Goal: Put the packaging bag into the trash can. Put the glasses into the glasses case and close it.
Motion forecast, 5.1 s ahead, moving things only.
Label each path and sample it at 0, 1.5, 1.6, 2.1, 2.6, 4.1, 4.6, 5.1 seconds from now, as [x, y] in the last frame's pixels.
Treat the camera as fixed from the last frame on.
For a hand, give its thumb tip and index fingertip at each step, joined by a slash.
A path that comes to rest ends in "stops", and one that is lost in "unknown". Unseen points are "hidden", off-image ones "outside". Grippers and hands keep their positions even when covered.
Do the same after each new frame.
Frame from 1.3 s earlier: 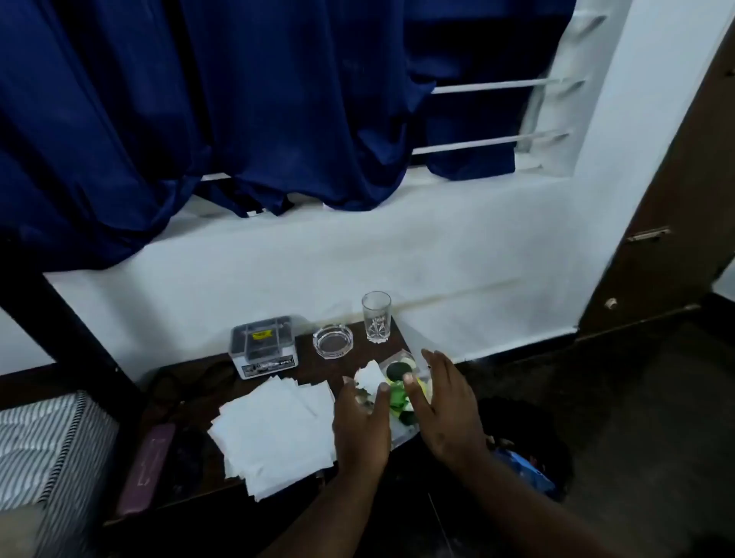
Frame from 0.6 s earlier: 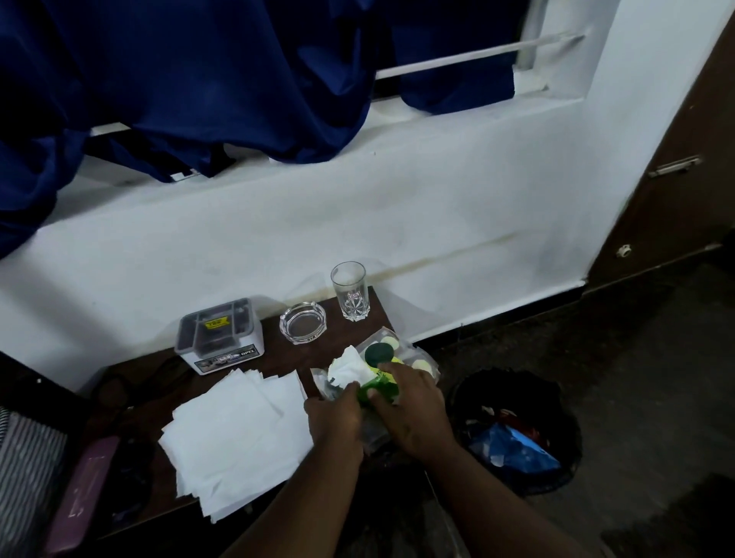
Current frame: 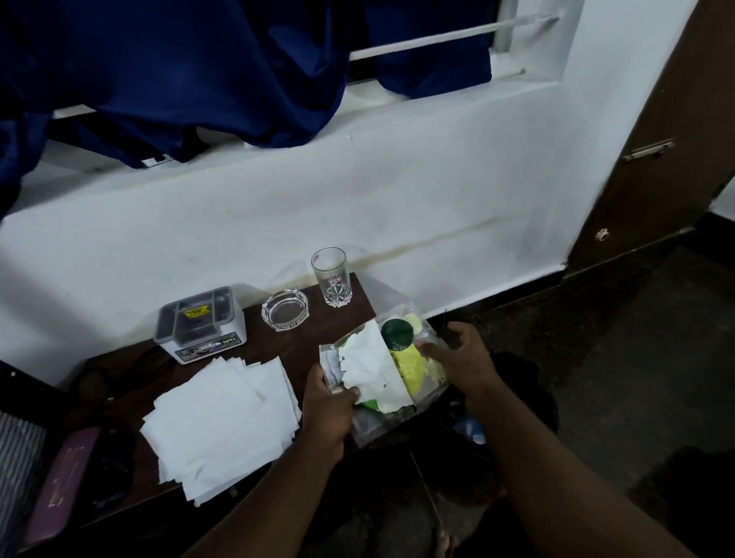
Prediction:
green and clear packaging bag bundle: [385, 370] [481, 409] [481, 410] [483, 411] [464, 403] stops
purple glasses case: [62, 483] [62, 483] [62, 483] [62, 483] [62, 483] [62, 483] [49, 481] [46, 460]
left hand: [360, 396]/[345, 366] [459, 404]/[452, 383] [459, 401]/[446, 378] [456, 384]/[441, 365] [464, 380]/[454, 347] [30, 512]/outside [64, 514]/[14, 481] [31, 516]/[4, 472]
right hand: [416, 345]/[446, 328] [497, 415]/[505, 395] [499, 416]/[510, 394] [512, 414]/[526, 388] [486, 382]/[494, 352] [41, 462]/[39, 410] [65, 479]/[62, 432] [62, 455]/[83, 405]

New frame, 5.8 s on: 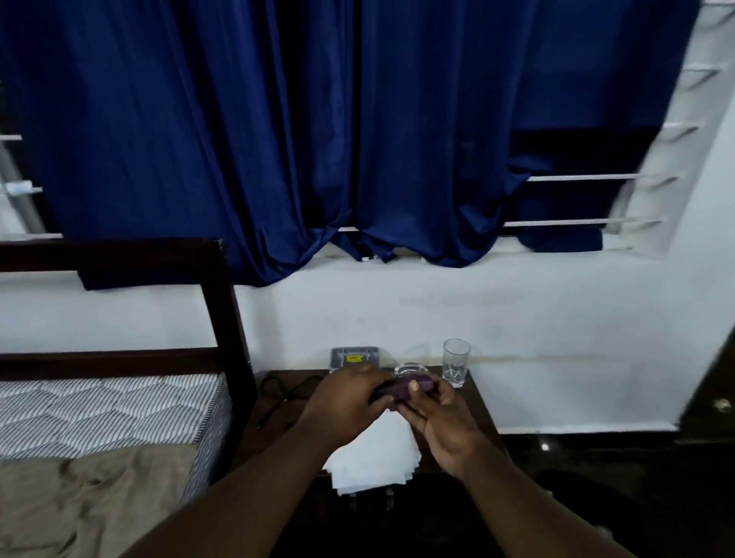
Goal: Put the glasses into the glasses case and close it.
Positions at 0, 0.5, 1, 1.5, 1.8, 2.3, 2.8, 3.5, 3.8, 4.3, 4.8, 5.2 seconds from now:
purple glasses case: [401, 389] [442, 382] [417, 373] [408, 370] [394, 367] [350, 378] [264, 419] [223, 433] [226, 433] [242, 420] [314, 382] [388, 353]
blue-framed glasses: hidden hidden hidden hidden hidden hidden hidden [282, 449] [281, 451] [286, 429] [333, 384] [403, 361]
left hand: [393, 394]/[398, 376] [405, 387]/[418, 372] [377, 372]/[382, 358] [367, 362]/[377, 357] [351, 348]/[363, 357] [307, 369]/[323, 377] [221, 423]/[237, 429] [180, 437]/[189, 443] [184, 436]/[192, 444] [198, 424]/[205, 427] [278, 373]/[288, 377] [355, 341]/[370, 353]
right hand: [409, 385]/[408, 380] [436, 381]/[428, 375] [444, 373]/[441, 360] [434, 373]/[430, 359] [421, 377]/[418, 358] [374, 393]/[375, 369] [307, 421]/[307, 418] [279, 436]/[271, 435] [277, 435]/[275, 435] [303, 415]/[299, 420] [347, 378]/[344, 380] [410, 348]/[402, 355]

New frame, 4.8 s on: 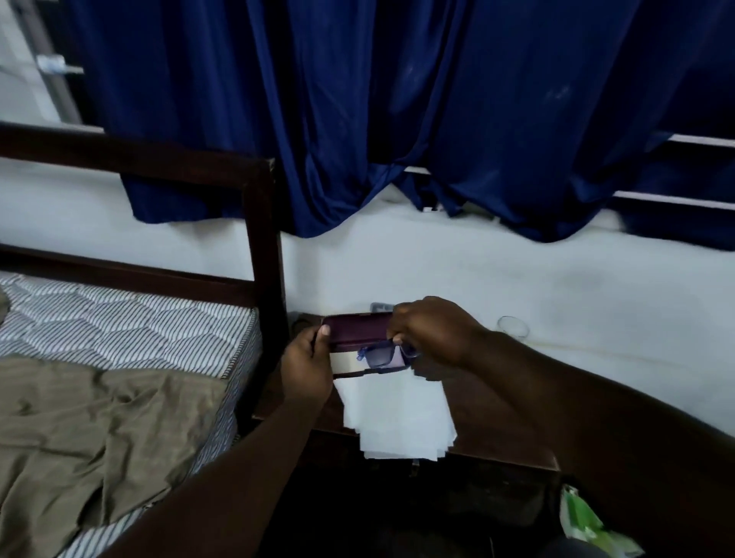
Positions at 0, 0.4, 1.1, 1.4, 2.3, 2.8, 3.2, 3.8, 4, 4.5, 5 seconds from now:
purple glasses case: [361, 343] [458, 331] [519, 336] [533, 338] [533, 330] [536, 333] [539, 334] [524, 338] [518, 336] [497, 340] [466, 338]
blue-framed glasses: [388, 353] [478, 345] [535, 362] [534, 355] [531, 349] [534, 349] [537, 344] hidden hidden hidden hidden
left hand: [322, 327]/[332, 332] [422, 310]/[436, 325] [478, 303]/[492, 321] [479, 303]/[494, 317] [466, 291]/[487, 314] [493, 283]/[486, 315] [502, 302]/[490, 317] [471, 332]/[476, 313] [466, 336]/[467, 311] [454, 347]/[454, 317] [433, 353]/[427, 321]
right hand: [405, 349]/[398, 350] [490, 330]/[478, 337] [544, 348]/[533, 347] [577, 324]/[575, 319] [593, 379]/[573, 342] [603, 379]/[569, 347] [591, 366]/[571, 344] [577, 358]/[557, 339] [574, 355]/[554, 335] [549, 340]/[533, 331] [515, 332]/[512, 328]

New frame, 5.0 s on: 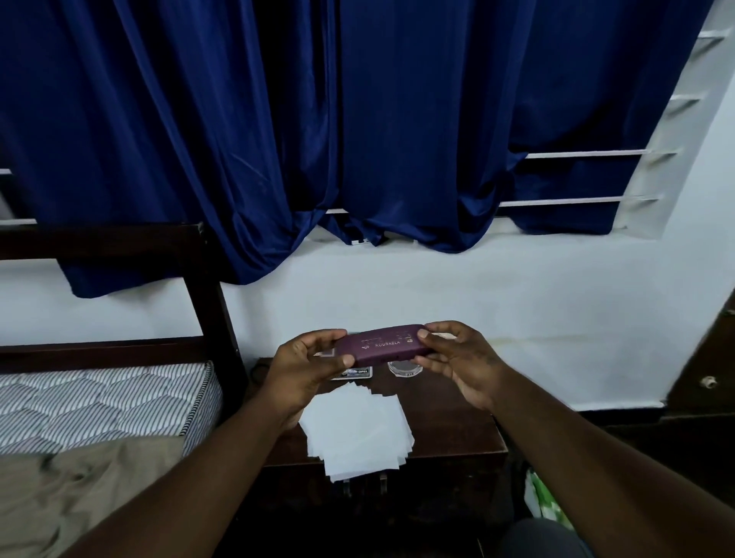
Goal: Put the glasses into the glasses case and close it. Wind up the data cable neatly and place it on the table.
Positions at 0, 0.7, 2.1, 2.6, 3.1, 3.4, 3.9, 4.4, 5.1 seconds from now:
purple glasses case: [382, 345] [287, 396] [264, 448] [260, 439] stops
black data cable: [260, 370] [260, 370] [260, 370] [262, 370] [263, 374] [259, 359] [262, 329] [329, 340] [509, 381]
left hand: [353, 363]/[347, 337] [263, 424]/[249, 407] [249, 453]/[230, 452] [259, 404]/[254, 403] [262, 401]/[258, 400] [262, 398]/[258, 397] [276, 364]/[274, 362] [341, 376]/[326, 347] [439, 326]/[436, 340]
right hand: [420, 332]/[422, 329] [290, 359]/[294, 360] [267, 400]/[272, 400] [283, 391]/[279, 366] [284, 387]/[280, 379] [282, 375]/[280, 369] [284, 348]/[282, 341] [351, 351]/[342, 343] [458, 328]/[448, 347]

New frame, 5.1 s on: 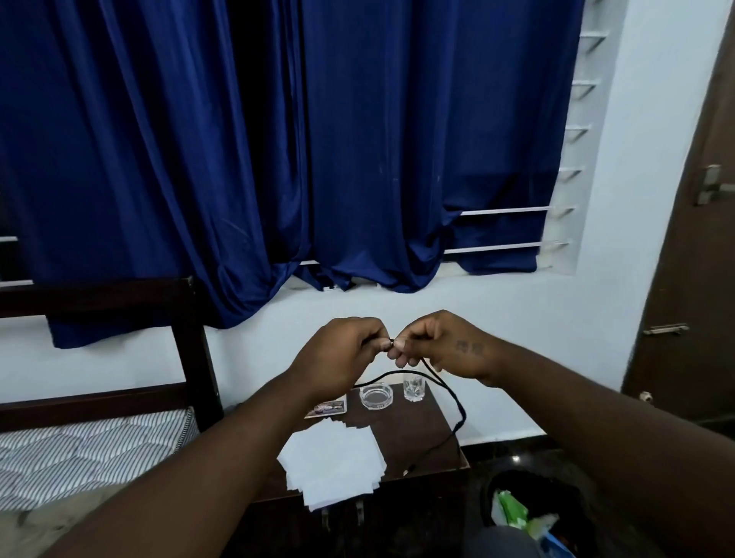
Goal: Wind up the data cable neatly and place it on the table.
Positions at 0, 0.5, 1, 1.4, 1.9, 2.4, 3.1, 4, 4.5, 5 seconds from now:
black data cable: [419, 361] [399, 327] [395, 317] [392, 309] [392, 302] [392, 303] [389, 301] [386, 295] [427, 352] [382, 292]
left hand: [385, 341]/[384, 351] [386, 325]/[384, 339] [391, 311]/[387, 329] [388, 304]/[384, 321] [386, 297]/[380, 316] [380, 298]/[376, 318] [380, 299]/[374, 318] [373, 290]/[366, 312] [375, 290]/[370, 311] [372, 288]/[365, 309]
right hand: [399, 341]/[394, 356] [405, 322]/[402, 341] [401, 308]/[398, 327] [397, 298]/[394, 319] [398, 294]/[400, 316] [403, 294]/[404, 316] [394, 296]/[396, 317] [401, 289]/[398, 311] [383, 290]/[380, 310] [385, 282]/[388, 306]

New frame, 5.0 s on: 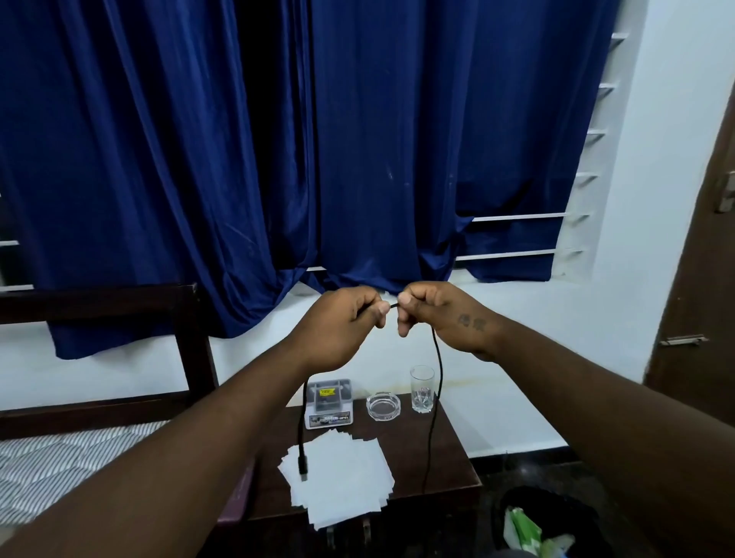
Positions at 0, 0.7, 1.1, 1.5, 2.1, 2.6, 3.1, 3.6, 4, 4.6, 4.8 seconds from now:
black data cable: [395, 306] [392, 306] [392, 307] [390, 314] [390, 311] [432, 365] [367, 327] [365, 339] [379, 326] [360, 322] [345, 331]
left hand: [385, 302]/[377, 324] [380, 304]/[373, 326] [378, 304]/[371, 326] [377, 307]/[373, 329] [371, 309]/[367, 333] [380, 280]/[387, 301] [367, 283]/[381, 277] [361, 326]/[370, 336] [369, 334]/[383, 345] [355, 296]/[369, 303] [337, 303]/[347, 308]
right hand: [399, 296]/[401, 321] [397, 298]/[396, 323] [400, 297]/[398, 321] [394, 304]/[392, 328] [397, 305]/[396, 324] [395, 291]/[394, 312] [371, 334]/[359, 352] [373, 339]/[372, 355] [381, 310]/[392, 318] [373, 335]/[369, 359] [360, 349]/[357, 375]

